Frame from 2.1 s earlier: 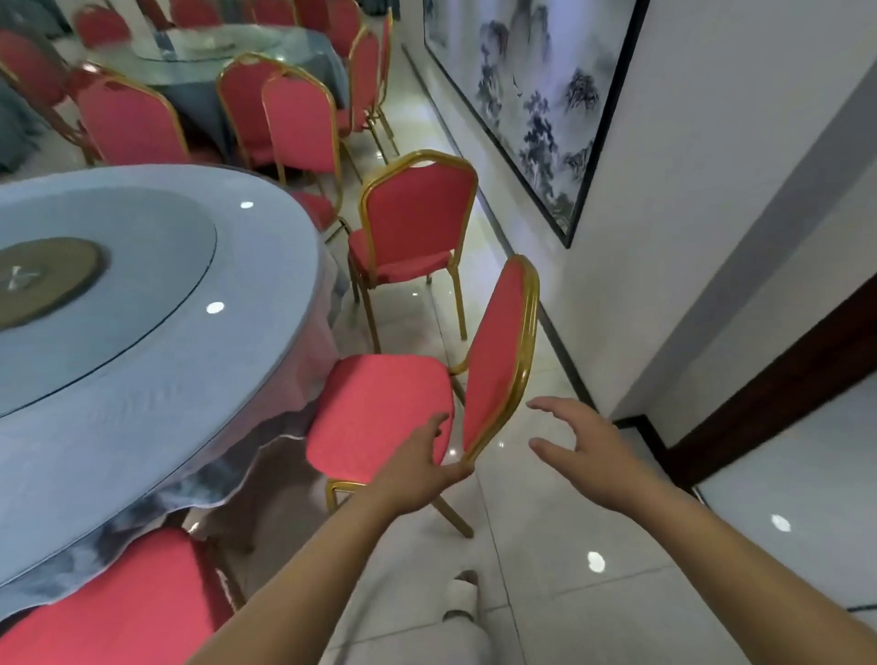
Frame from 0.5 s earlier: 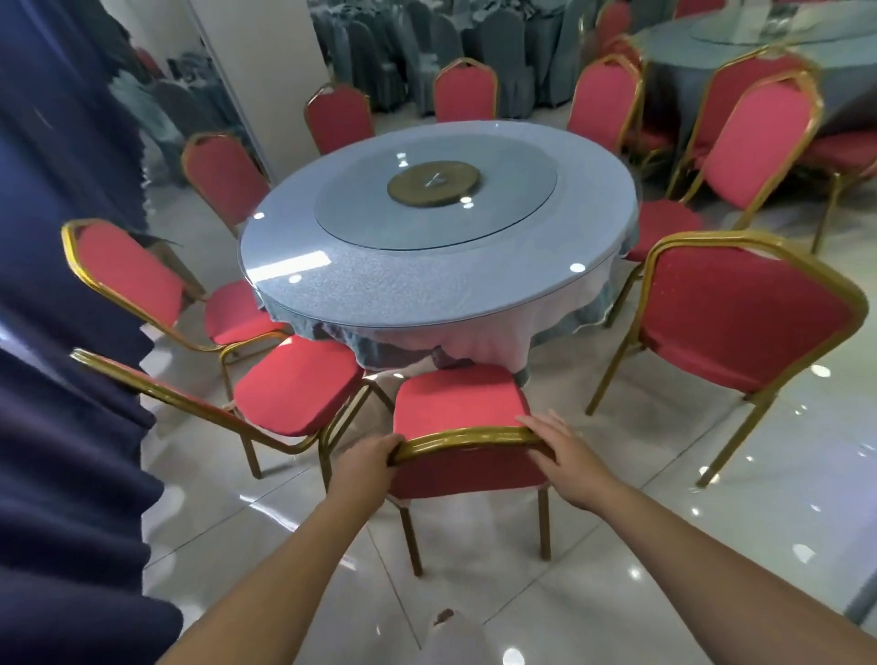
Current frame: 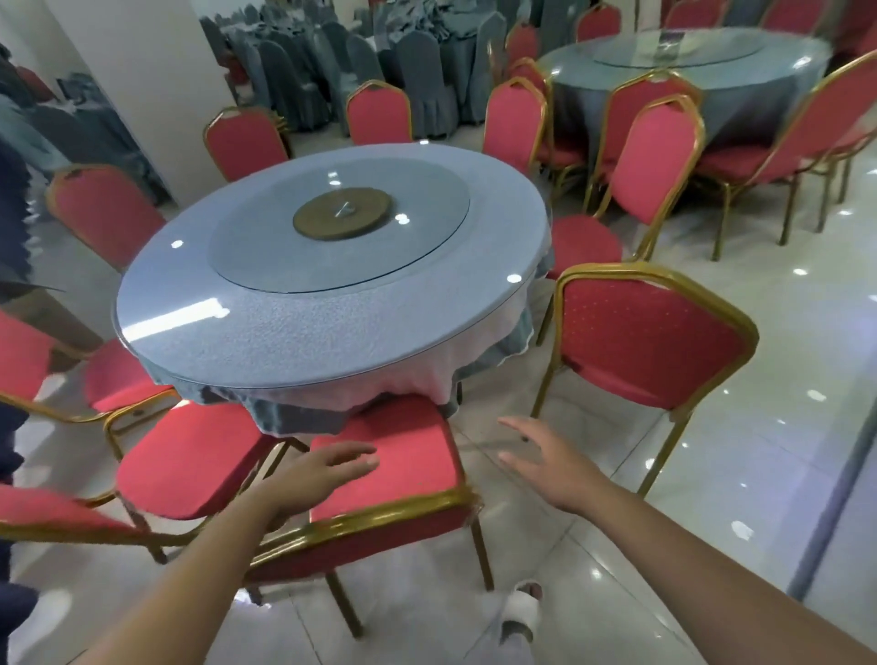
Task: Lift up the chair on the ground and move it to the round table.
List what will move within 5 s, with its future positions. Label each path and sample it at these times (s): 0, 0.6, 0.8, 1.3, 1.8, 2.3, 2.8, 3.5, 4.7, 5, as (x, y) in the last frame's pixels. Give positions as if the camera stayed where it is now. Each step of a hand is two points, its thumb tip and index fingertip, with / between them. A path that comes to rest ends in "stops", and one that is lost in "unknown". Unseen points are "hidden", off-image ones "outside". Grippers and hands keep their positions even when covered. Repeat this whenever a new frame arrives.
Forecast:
red chair with gold frame: (644, 343) (629, 334) (639, 342) (634, 354) (609, 335) (631, 325) (644, 311) (665, 268) (725, 239) (740, 228)
left hand: (381, 464)/(382, 454) (611, 288)/(601, 254) (594, 288)/(596, 279) (658, 351)/(657, 334) (712, 326)/(696, 285) (732, 319)/(728, 266) (746, 308)/(735, 256) (718, 205)/(717, 202) (776, 267)/(728, 252) (777, 241)/(736, 239)
right hand: (498, 453)/(498, 418) (690, 324)/(707, 276) (717, 325)/(702, 317) (805, 305)/(756, 303) (732, 267)/(696, 239) (742, 227)/(738, 229) (736, 238)/(725, 241) (746, 214)/(731, 220) (760, 229)/(752, 234) (776, 214)/(748, 216)

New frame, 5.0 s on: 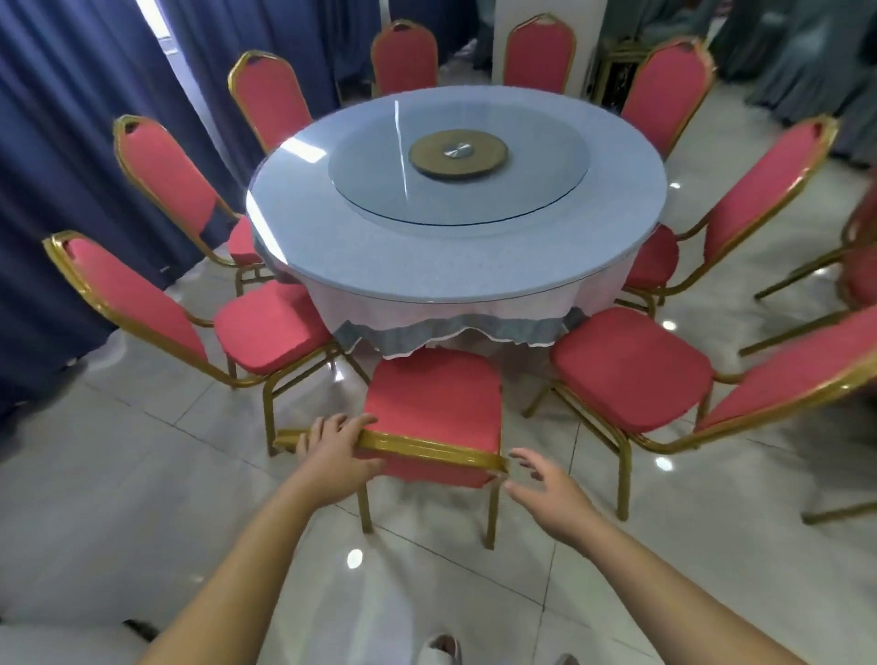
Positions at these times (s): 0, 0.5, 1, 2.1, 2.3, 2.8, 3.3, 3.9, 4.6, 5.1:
red chair with gold frame: (428, 425) (543, 409) hidden hidden hidden hidden hidden hidden hidden hidden
left hand: (385, 462)/(379, 414) (758, 519)/(778, 488) outside unknown
right hand: (503, 481)/(506, 452) outside outside unknown

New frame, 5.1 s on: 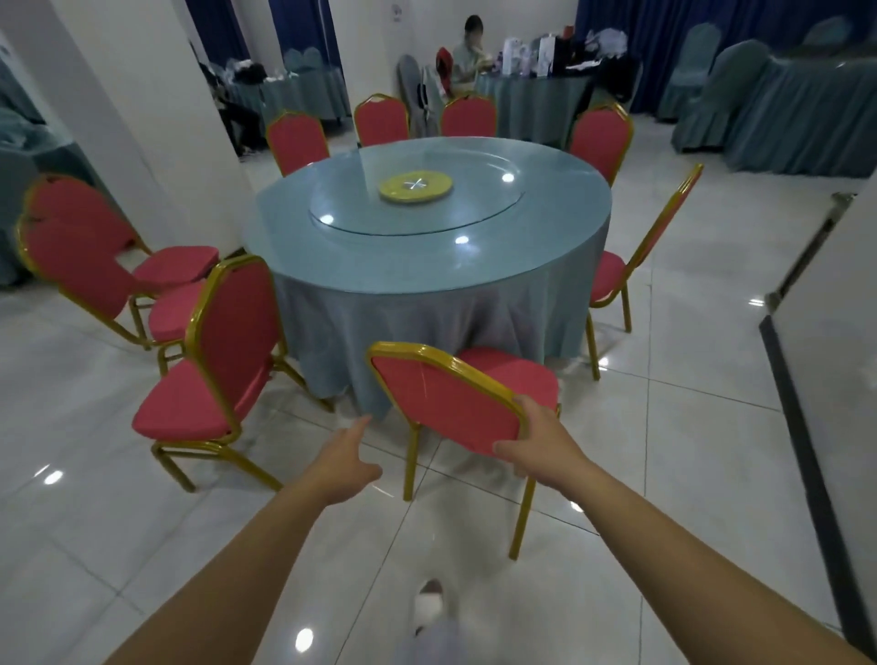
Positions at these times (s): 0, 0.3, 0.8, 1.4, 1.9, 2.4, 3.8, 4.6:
red chair with gold frame: (466, 398) (470, 396) (484, 425) (554, 386) (544, 358) (555, 368) stops
red chair with gold frame: (219, 367) (219, 367) (219, 367) (219, 367) (219, 367) (219, 367) (203, 347) (180, 429)
left hand: (380, 471)/(367, 415) (387, 378)/(380, 338) (403, 382)/(411, 374) (577, 361)/(578, 350) (567, 332)/(565, 325) (466, 395)/(450, 378) (198, 334)/(195, 332) (37, 433)/(66, 417)
right hand: (488, 446)/(502, 397) (474, 407)/(483, 387) (532, 418)/(530, 413) (653, 337)/(670, 300) (599, 292)/(614, 278) (504, 307)/(501, 306) (241, 280)/(238, 279) (112, 447)/(135, 442)

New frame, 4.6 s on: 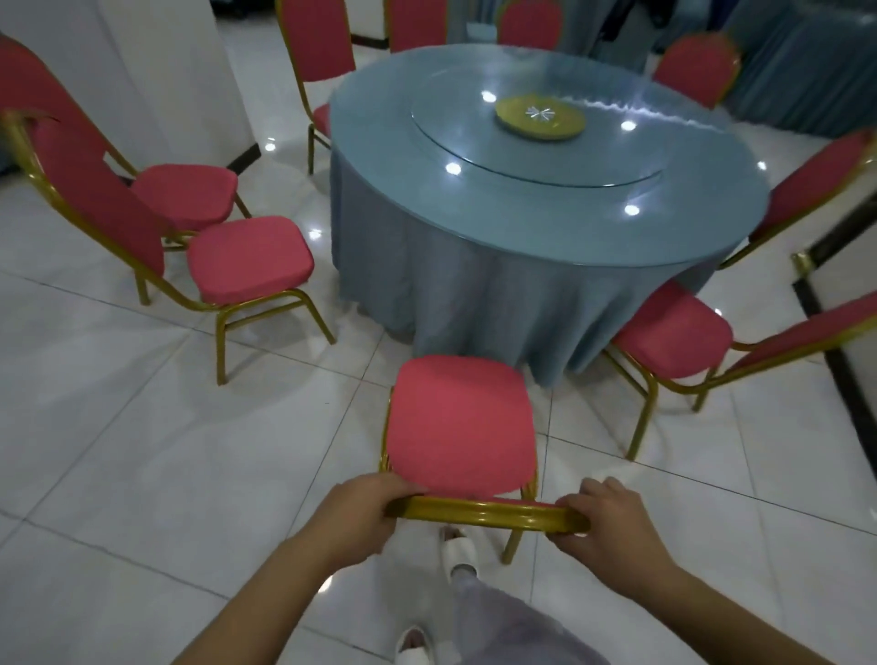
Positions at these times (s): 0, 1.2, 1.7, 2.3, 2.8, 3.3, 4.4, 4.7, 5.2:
red chair with gold frame: (466, 459) (486, 363) (468, 350) stops
red chair with gold frame: (199, 247) (199, 247) (199, 247) (199, 247) (199, 247) (187, 223) (291, 235) (307, 236) (307, 229)
left hand: (393, 513)/(436, 487) (433, 332)/(444, 329) (344, 328)/(339, 287) (9, 243)/(5, 221) outside (4, 130)/(17, 98) (174, 130)/(170, 129) (202, 130)/(209, 130) (176, 122)/(206, 102)
right hand: (544, 528)/(546, 512) (516, 358)/(527, 355) (417, 281)/(431, 264) (86, 203)/(105, 190) outside/(15, 121) (18, 140)/(32, 122) (180, 161)/(184, 164) (207, 158)/(211, 159) (189, 142)/(218, 143)

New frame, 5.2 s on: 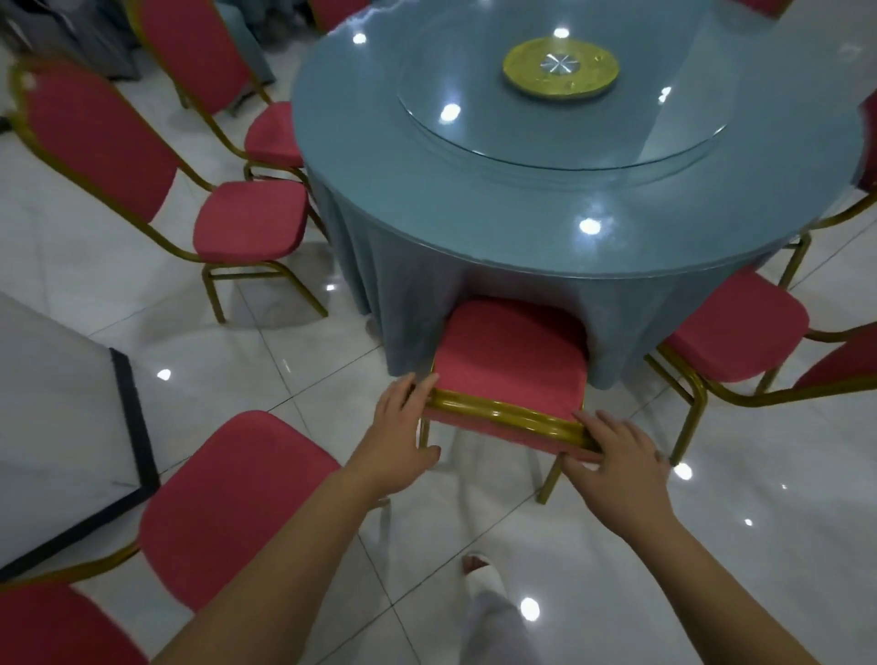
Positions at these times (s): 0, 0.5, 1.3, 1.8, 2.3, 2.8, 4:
red chair with gold frame: (510, 384) (490, 383) (490, 383) (490, 383) (490, 383) (490, 383) (510, 430)
red chair with gold frame: (199, 535) (199, 535) (184, 525) (235, 400) (278, 337) (313, 301) (307, 311)
left hand: (440, 449)/(435, 374) outside outside outside (39, 300)/(54, 280) (90, 232)/(127, 229) (358, 485)/(419, 480)
right hand: (561, 455)/(573, 410) outside outside (33, 499)/outside (102, 373)/(84, 352) (140, 344)/(186, 338) (467, 529)/(461, 525)

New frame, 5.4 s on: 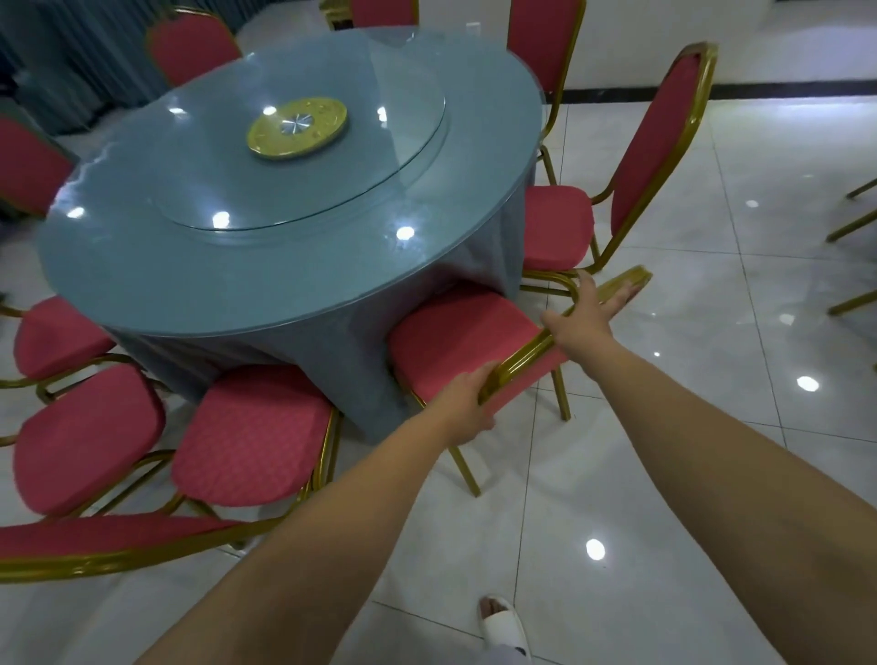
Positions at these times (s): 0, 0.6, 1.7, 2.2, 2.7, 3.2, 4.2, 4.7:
red chair with gold frame: (233, 466) (233, 466) (280, 553) (307, 497) (296, 420) (304, 413) (304, 413) hidden
left hand: (492, 420)/(500, 362) (61, 550)/(56, 502) outside outside/(27, 649) (3, 530)/(20, 524) outside outside outside
right hand: (538, 316)/(574, 272) (164, 591)/(162, 515) outside (157, 663)/(138, 650) (133, 527)/(120, 528) outside outside outside

